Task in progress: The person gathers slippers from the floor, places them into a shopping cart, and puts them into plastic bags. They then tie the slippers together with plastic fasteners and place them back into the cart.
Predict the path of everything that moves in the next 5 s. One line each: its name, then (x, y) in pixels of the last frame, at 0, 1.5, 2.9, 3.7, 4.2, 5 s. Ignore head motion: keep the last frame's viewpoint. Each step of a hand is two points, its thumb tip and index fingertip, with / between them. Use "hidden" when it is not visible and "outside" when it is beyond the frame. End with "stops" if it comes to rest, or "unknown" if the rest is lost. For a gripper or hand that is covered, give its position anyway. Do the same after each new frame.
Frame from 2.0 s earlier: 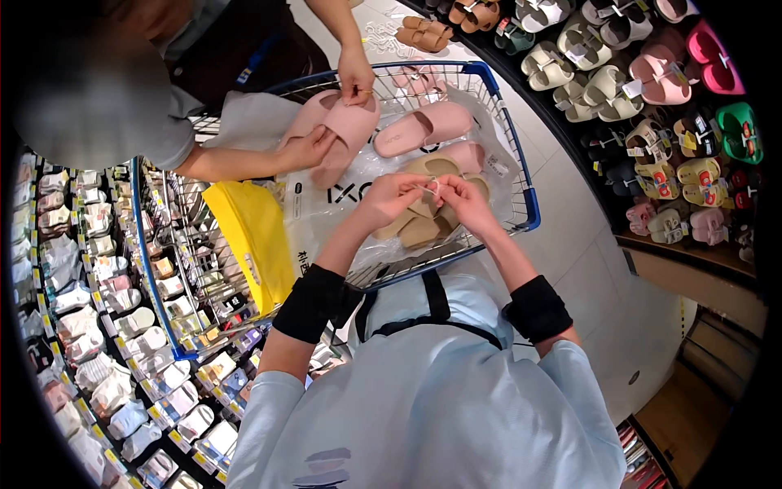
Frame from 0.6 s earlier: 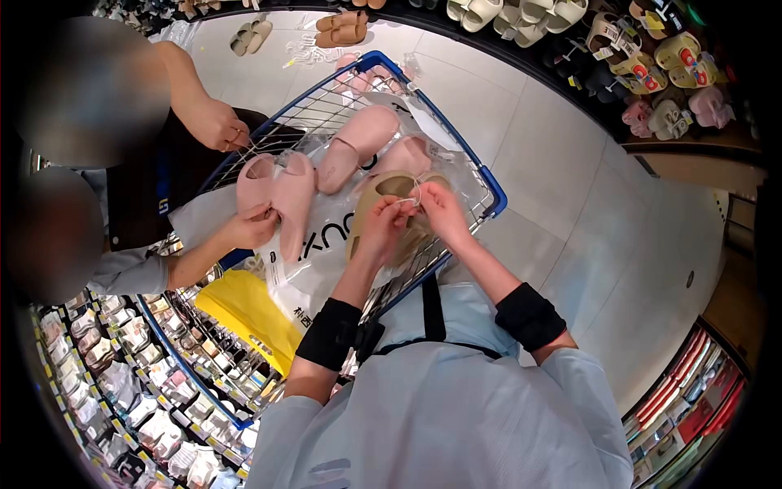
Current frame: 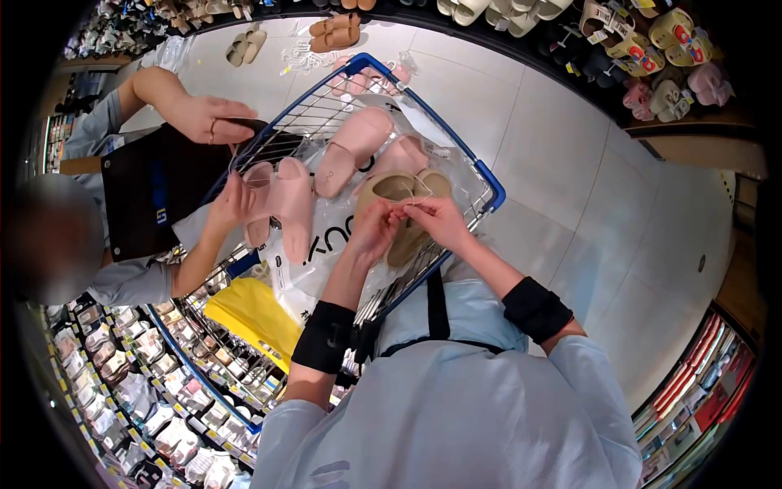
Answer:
left hand: (388, 200)/(389, 202) (392, 220)/(393, 221) (395, 203)/(397, 208) stops
right hand: (408, 208)/(396, 203) (395, 199)/(392, 205) (400, 204)/(398, 203) (409, 199)/(406, 201) (408, 203)/(406, 207) (410, 203)/(414, 200)

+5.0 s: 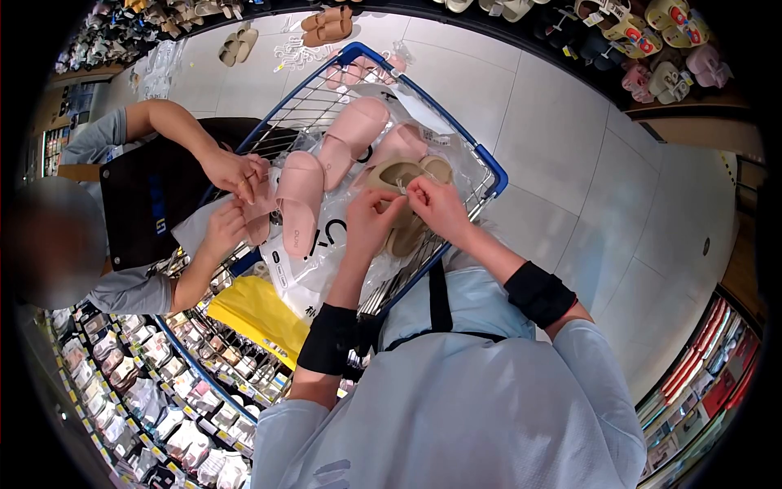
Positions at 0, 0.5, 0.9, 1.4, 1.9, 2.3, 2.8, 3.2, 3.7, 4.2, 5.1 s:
thin white plastic fastener: (404, 191) (403, 192) (407, 191) (404, 197) (404, 197) (395, 196) (388, 203) (389, 204) (390, 204) (392, 210) (398, 199)
left hand: (397, 196)/(393, 193) (400, 197)/(399, 198) (403, 194)/(399, 191) (399, 199)/(398, 194) (391, 193)/(393, 194) (385, 182)/(390, 184) (384, 181)/(383, 179) (384, 179)/(383, 176) (386, 176)/(385, 174) (382, 183)/(382, 178) (391, 194)/(392, 188)
right hand: (410, 192)/(413, 188) (409, 193)/(410, 192) (412, 184)/(410, 190) (410, 192)/(408, 195) (414, 191)/(412, 193) (409, 204)/(409, 203) (406, 221)/(407, 221) (405, 227)/(408, 228) (406, 234)/(407, 234) (409, 239)/(410, 237) (413, 205)/(411, 207)

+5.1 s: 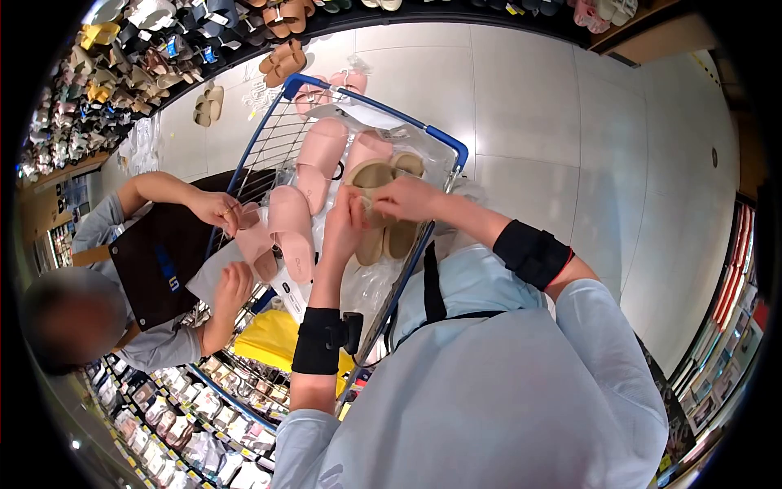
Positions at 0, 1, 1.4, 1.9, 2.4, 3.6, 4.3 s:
pair of beige slippers: (382, 210) (363, 232) (338, 244) (220, 285) (233, 298) (270, 382) (265, 389)
thin white plastic fastener: (365, 202) hidden hidden hidden (226, 258) hidden hidden
white printed plastic bags: (354, 275) (354, 275) (354, 275) (354, 275) (354, 275) (340, 241) (288, 111)
left hand: (358, 199)/(358, 194) (338, 296)/(340, 285) (297, 314)/(291, 305) (291, 291)/(260, 278) (245, 300)/(227, 292) (270, 377)/(261, 367) (274, 384)/(267, 375)
right hand: (380, 203)/(381, 206) (396, 202)/(388, 195) (358, 235)/(352, 222) (230, 267)/(220, 241) (230, 296)/(194, 282) (325, 229)/(306, 199) (310, 71)/(310, 78)

